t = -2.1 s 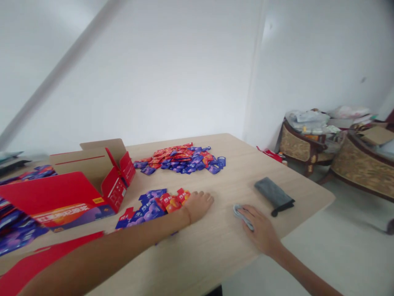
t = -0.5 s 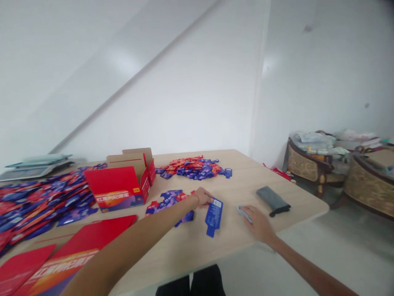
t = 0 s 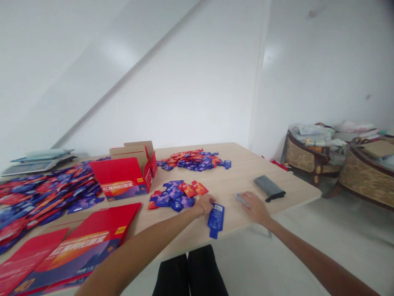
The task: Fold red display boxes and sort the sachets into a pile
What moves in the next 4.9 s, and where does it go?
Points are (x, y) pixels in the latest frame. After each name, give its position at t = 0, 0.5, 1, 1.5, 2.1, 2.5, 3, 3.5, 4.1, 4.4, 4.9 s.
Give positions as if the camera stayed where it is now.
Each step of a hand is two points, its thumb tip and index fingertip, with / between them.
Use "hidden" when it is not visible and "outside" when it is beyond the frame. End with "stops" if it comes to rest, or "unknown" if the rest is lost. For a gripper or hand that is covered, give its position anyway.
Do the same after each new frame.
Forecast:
small gray-blue wiping cloth: (242, 200) (241, 199) (242, 199) (212, 218) (223, 205) (212, 215) (219, 209) (238, 196) (237, 198) (238, 198) (215, 208)
blue sachet: (216, 220) (216, 217) (214, 217) (209, 224) (212, 217) (210, 224) (212, 220) (213, 221) (212, 214) (214, 216) (210, 219)
left hand: (210, 206)/(216, 202) (211, 235)/(217, 232) (207, 243)/(213, 233) (206, 242)/(212, 236) (207, 243)/(212, 237) (207, 243)/(212, 237) (207, 243)/(212, 237) (208, 246)/(210, 240) (201, 221)/(203, 219) (205, 229)/(205, 227) (204, 239)/(211, 236)
right hand: (244, 203)/(238, 197) (245, 203)/(238, 198) (244, 200)/(240, 197) (214, 220)/(210, 219) (224, 207)/(222, 207) (215, 218)/(210, 215) (222, 212)/(218, 211) (238, 197)/(234, 195) (239, 200)/(236, 196) (239, 200)/(236, 197) (217, 211)/(211, 207)

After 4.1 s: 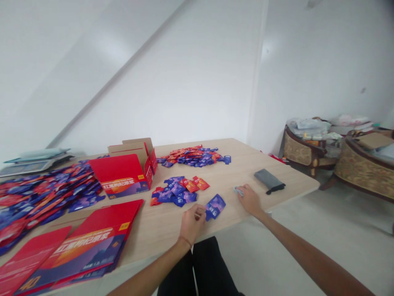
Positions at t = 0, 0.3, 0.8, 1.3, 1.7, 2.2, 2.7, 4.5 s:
small gray-blue wiping cloth: (238, 192) (239, 192) (217, 202) (219, 202) (218, 199) (216, 202) (235, 185) (246, 191)
blue sachet: (215, 207) (217, 209) (214, 212) (215, 212) (214, 212) (214, 213) (216, 209) (200, 181)
left hand: (204, 214)/(206, 213) (208, 222)/(208, 220) (207, 232)/(214, 228) (207, 233)/(214, 228) (207, 233)/(214, 229) (207, 233)/(214, 228) (206, 233)/(214, 228) (212, 191)/(213, 194)
right hand: (240, 193)/(237, 190) (240, 193)/(237, 190) (219, 204)/(213, 201) (219, 205)/(218, 205) (219, 202)/(214, 200) (218, 205)/(215, 204) (236, 186)/(232, 184) (248, 193)/(245, 189)

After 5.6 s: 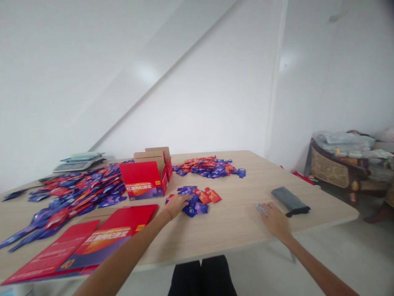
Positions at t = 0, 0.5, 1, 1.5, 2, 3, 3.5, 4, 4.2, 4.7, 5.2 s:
red sachet: hidden hidden hidden hidden hidden (229, 165) (230, 166) (229, 165) (229, 167) (221, 213) hidden
left hand: (186, 203)/(192, 198) (204, 246)/(212, 232) (201, 249)/(212, 239) (201, 249)/(212, 239) (202, 248)/(213, 238) (232, 176)/(233, 175) (233, 174)/(232, 175) (229, 167)/(228, 167) (224, 166)/(227, 166) (213, 195)/(219, 198) unknown

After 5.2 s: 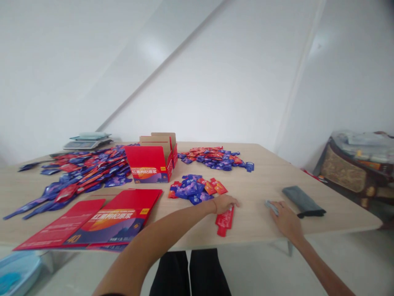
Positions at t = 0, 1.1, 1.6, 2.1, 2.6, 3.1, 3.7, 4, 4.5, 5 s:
small gray-blue wiping cloth: (272, 207) (272, 207) (271, 207) (264, 201) (221, 224) (227, 211) (244, 194) (247, 200) stops
right hand: (272, 208)/(271, 204) (272, 208)/(271, 203) (272, 209)/(270, 203) (264, 202)/(260, 199) (223, 230)/(219, 229) (229, 214)/(226, 214) (244, 196)/(241, 193) (248, 202)/(244, 197) (249, 205)/(245, 200) (250, 206)/(245, 200)

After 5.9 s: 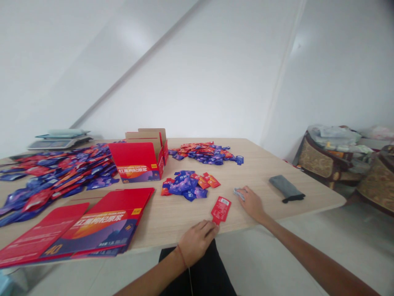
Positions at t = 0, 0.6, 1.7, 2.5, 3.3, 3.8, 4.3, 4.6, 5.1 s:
small gray-blue wiping cloth: (239, 194) (239, 194) (239, 194) (240, 194) (223, 206) (221, 203) (235, 190) stops
left hand: (213, 238)/(220, 230) (213, 238)/(220, 229) (214, 238)/(220, 229) (213, 238)/(220, 229) (214, 238)/(220, 229) (214, 238)/(220, 229) (216, 239)/(219, 230) (215, 236)/(215, 238) (205, 222)/(205, 216)
right hand: (241, 196)/(237, 192) (241, 196)/(237, 191) (241, 196)/(237, 191) (241, 196)/(237, 191) (224, 207)/(218, 203) (223, 207)/(218, 204) (235, 190)/(233, 189) (235, 194)/(233, 190) (235, 194)/(232, 191)

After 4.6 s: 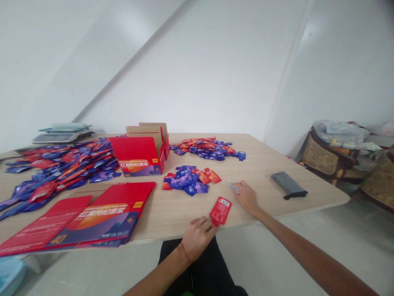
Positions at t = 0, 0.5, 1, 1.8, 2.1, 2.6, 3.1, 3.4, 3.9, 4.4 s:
small gray-blue wiping cloth: (235, 188) (234, 188) (234, 188) (230, 186) (214, 204) (215, 205) (222, 197) (219, 199) (213, 210) (220, 201)
red sachet: (220, 211) (214, 205) (218, 207) (217, 208) (213, 213) (213, 214) (216, 208) (215, 210) (217, 203) (216, 210)
left hand: (215, 230)/(215, 232) (206, 216)/(205, 211) (213, 225)/(211, 223) (210, 229)/(210, 230) stops
right hand: (236, 190)/(233, 186) (236, 190)/(233, 186) (236, 190)/(233, 186) (231, 188)/(227, 183) (217, 208)/(210, 204) (218, 210)/(213, 207) (223, 199)/(220, 197) (220, 202)/(214, 198) (217, 217)/(211, 212) (221, 204)/(217, 202)

